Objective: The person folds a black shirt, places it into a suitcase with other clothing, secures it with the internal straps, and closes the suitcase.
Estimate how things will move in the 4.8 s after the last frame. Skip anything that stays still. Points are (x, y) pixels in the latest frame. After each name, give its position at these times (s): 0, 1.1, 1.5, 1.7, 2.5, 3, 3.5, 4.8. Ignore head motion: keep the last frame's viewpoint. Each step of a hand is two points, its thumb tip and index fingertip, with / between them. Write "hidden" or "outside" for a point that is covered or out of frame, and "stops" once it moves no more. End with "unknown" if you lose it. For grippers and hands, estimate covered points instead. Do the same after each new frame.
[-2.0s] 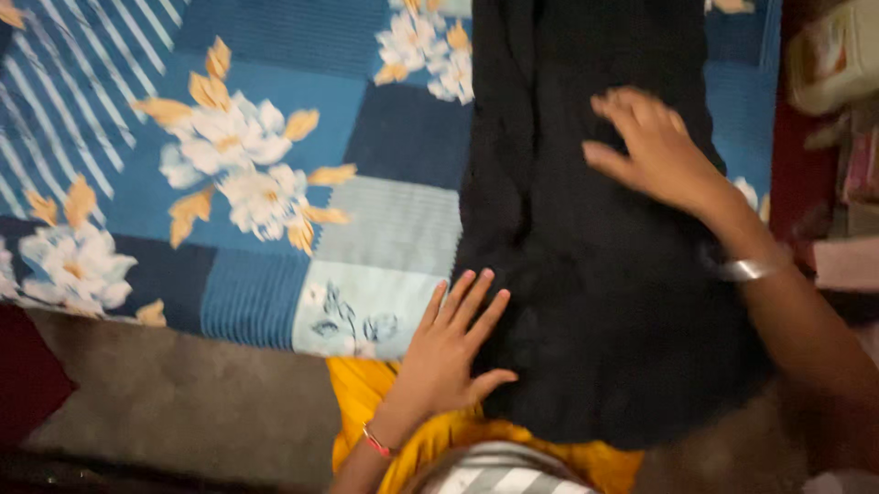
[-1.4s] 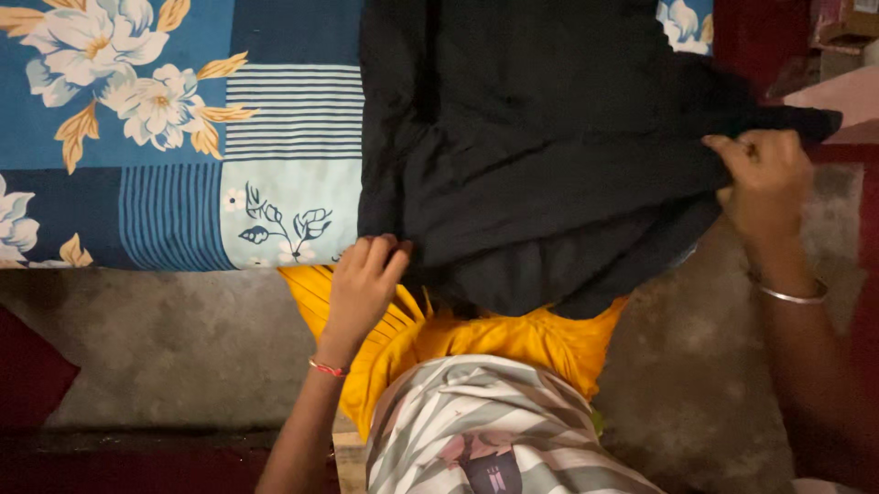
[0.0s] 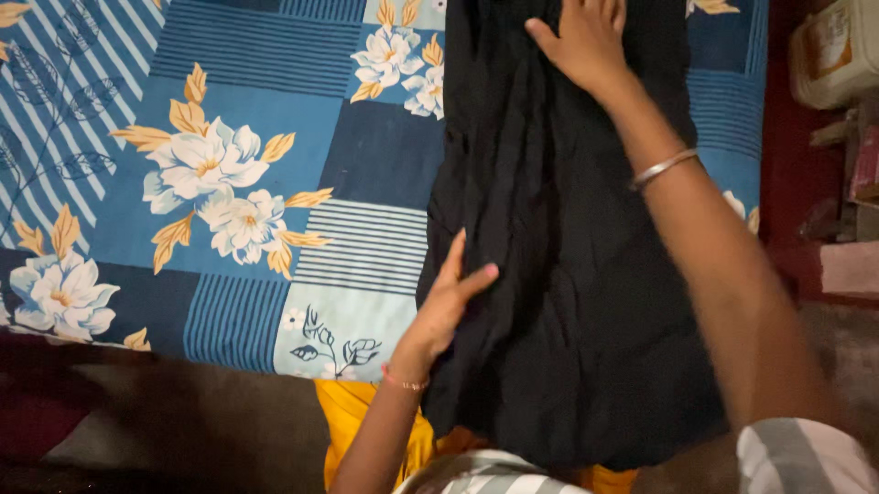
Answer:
black collared shirt: (566, 185) (561, 195) (566, 203) (560, 206) (547, 213) (554, 223) (566, 258) (533, 214)
left hand: (489, 269)/(471, 231) (473, 364)/(429, 284) (467, 352)/(431, 301) (493, 359)/(465, 297) (672, 410)/(675, 347) (693, 434)/(695, 422) (433, 395)/(413, 328) (602, 89)/(570, 52)

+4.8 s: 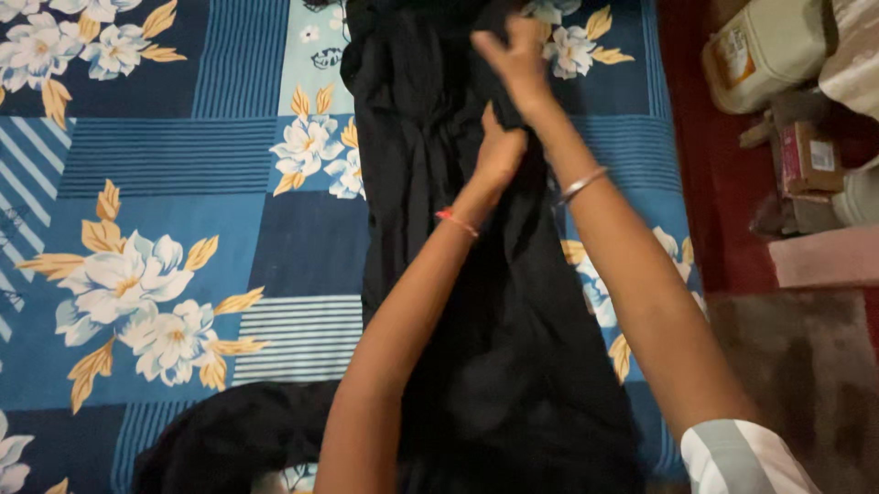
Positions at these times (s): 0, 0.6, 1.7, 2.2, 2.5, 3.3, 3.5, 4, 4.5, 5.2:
black collared shirt: (483, 261) (478, 242) (476, 285) (483, 308) (475, 252) (480, 260) (476, 258) (478, 254) (487, 258) (477, 292)
left hand: (523, 137)/(489, 104) (478, 310)/(462, 243) (85, 453)/(106, 425) (246, 351)/(243, 332) unknown
right hand: (484, 47)/(504, 26) (501, 144)/(503, 102) outside/(549, 409) (548, 447)/(557, 416) (579, 442)/(576, 414) (584, 453)/(578, 433) (601, 279)/(592, 266) (490, 33)/(498, 9) (518, 257)/(537, 194) (540, 455)/(532, 396)

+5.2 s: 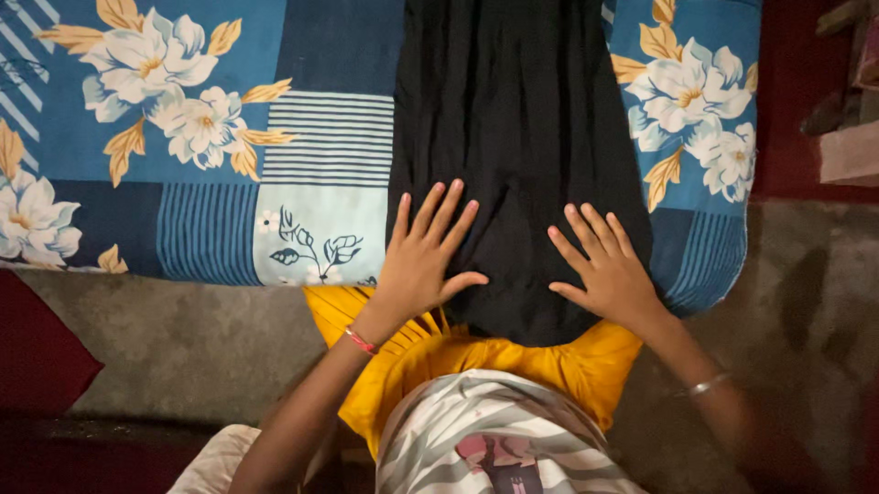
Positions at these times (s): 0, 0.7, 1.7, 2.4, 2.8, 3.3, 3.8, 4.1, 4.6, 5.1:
black collared shirt: (511, 110) (507, 95) (516, 142) (517, 146) (518, 143) (511, 152) (508, 154) (517, 148) (530, 157) (537, 170)
left hand: (490, 276)/(470, 196) outside (409, 74)/(464, 24) (467, 105)/(464, 88) (471, 66)/(442, 22) (452, 38)/(451, 38) (469, 66)/(477, 36) (451, 36)/(445, 54) (542, 108)/(527, 84) (553, 118)/(551, 87)
right hand: (553, 287)/(554, 227) outside (610, 56)/(615, 66) (580, 118)/(588, 66) (568, 90)/(566, 60) (499, 63)/(506, 54) (487, 86)/(496, 42) (586, 101)/(611, 54) (606, 100)/(620, 75) (633, 117)/(640, 98)

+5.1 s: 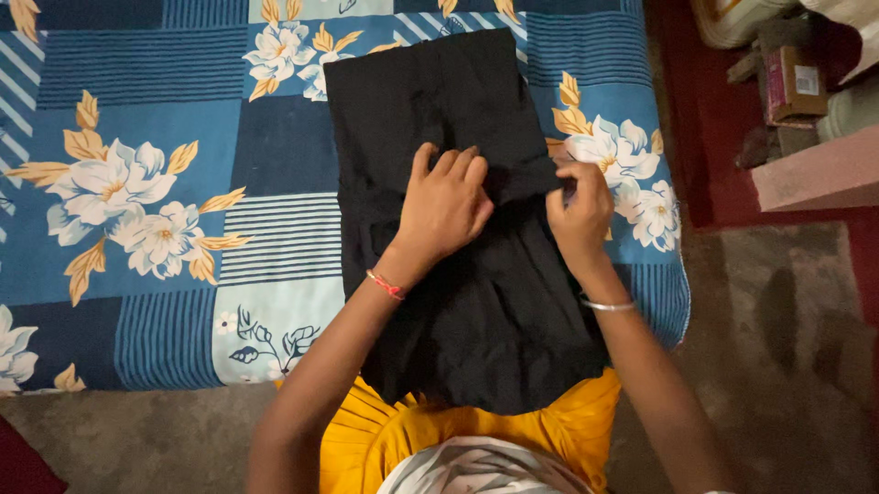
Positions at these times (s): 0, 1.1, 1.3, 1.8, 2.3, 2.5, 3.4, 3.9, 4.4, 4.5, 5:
black collared shirt: (481, 240) (465, 229) (459, 221) (457, 215) (454, 202) (454, 171) (456, 174) (453, 139) (450, 145) (451, 153) (452, 158)
left hand: (485, 195)/(478, 169) (407, 221)/(361, 173) (364, 240)/(327, 191) (368, 363)/(410, 330) (387, 340)/(414, 308) (345, 209)/(366, 184) (351, 229)/(338, 208) (351, 121)/(347, 116) (411, 89)/(381, 91) (459, 80)/(410, 72) (428, 79)/(422, 87)
right hand: (560, 184)/(561, 168) (485, 201)/(489, 141) (529, 221)/(524, 176) (599, 328)/(565, 326) (579, 325)/(540, 304) (577, 199)/(548, 179) (567, 207)/(556, 191) (553, 102)/(549, 95) (555, 54)/(550, 55) (502, 51)/(517, 38) (494, 58)/(490, 64)

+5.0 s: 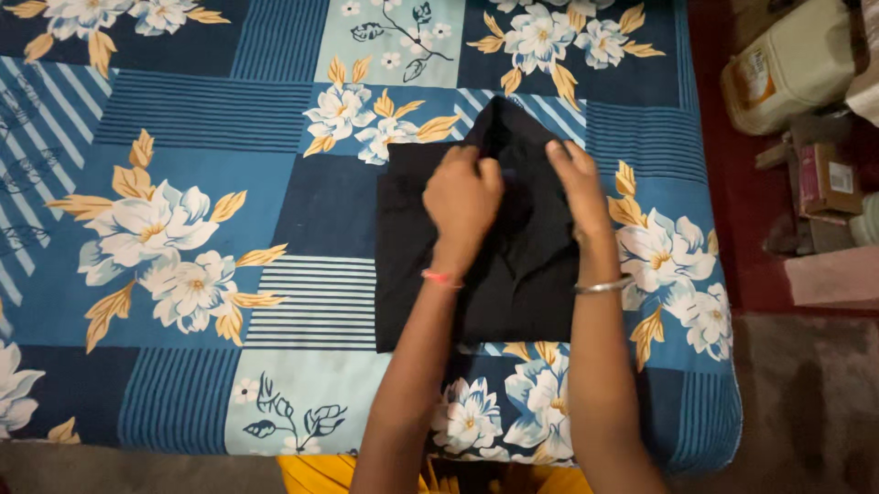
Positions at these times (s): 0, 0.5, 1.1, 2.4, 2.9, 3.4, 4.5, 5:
left hand: (482, 159)/(473, 165) (476, 166)/(465, 169) (451, 146)/(469, 159) (471, 175)/(470, 148) (415, 204)/(404, 173) (412, 161)/(405, 150) (477, 219)/(407, 169) (427, 227)/(374, 204)
right hand: (550, 147)/(543, 150) (614, 151)/(588, 158) (620, 148)/(606, 156) (569, 157)/(579, 137) (596, 183)/(601, 167) (590, 170)/(593, 161) (514, 234)/(562, 179) (586, 244)/(614, 221)

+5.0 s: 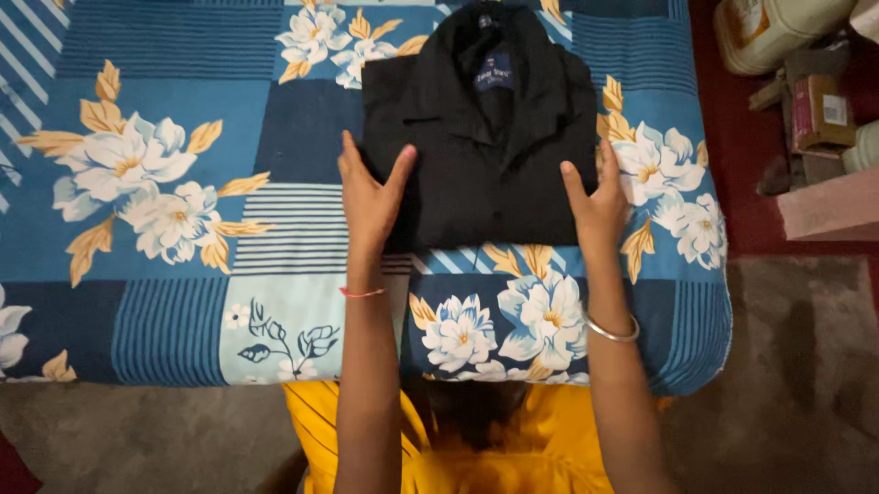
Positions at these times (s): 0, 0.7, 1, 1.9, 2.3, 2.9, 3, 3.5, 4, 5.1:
black collared shirt: (481, 140) (481, 151) (475, 163) outside outside outside outside outside outside outside
left hand: (410, 149)/(354, 131) (402, 155)/(388, 123) (402, 186)/(376, 147) outside outside outside outside outside outside outside
right hand: (576, 163)/(605, 140) (575, 182)/(571, 154) (574, 222)/(555, 184) outside outside outside outside outside outside outside

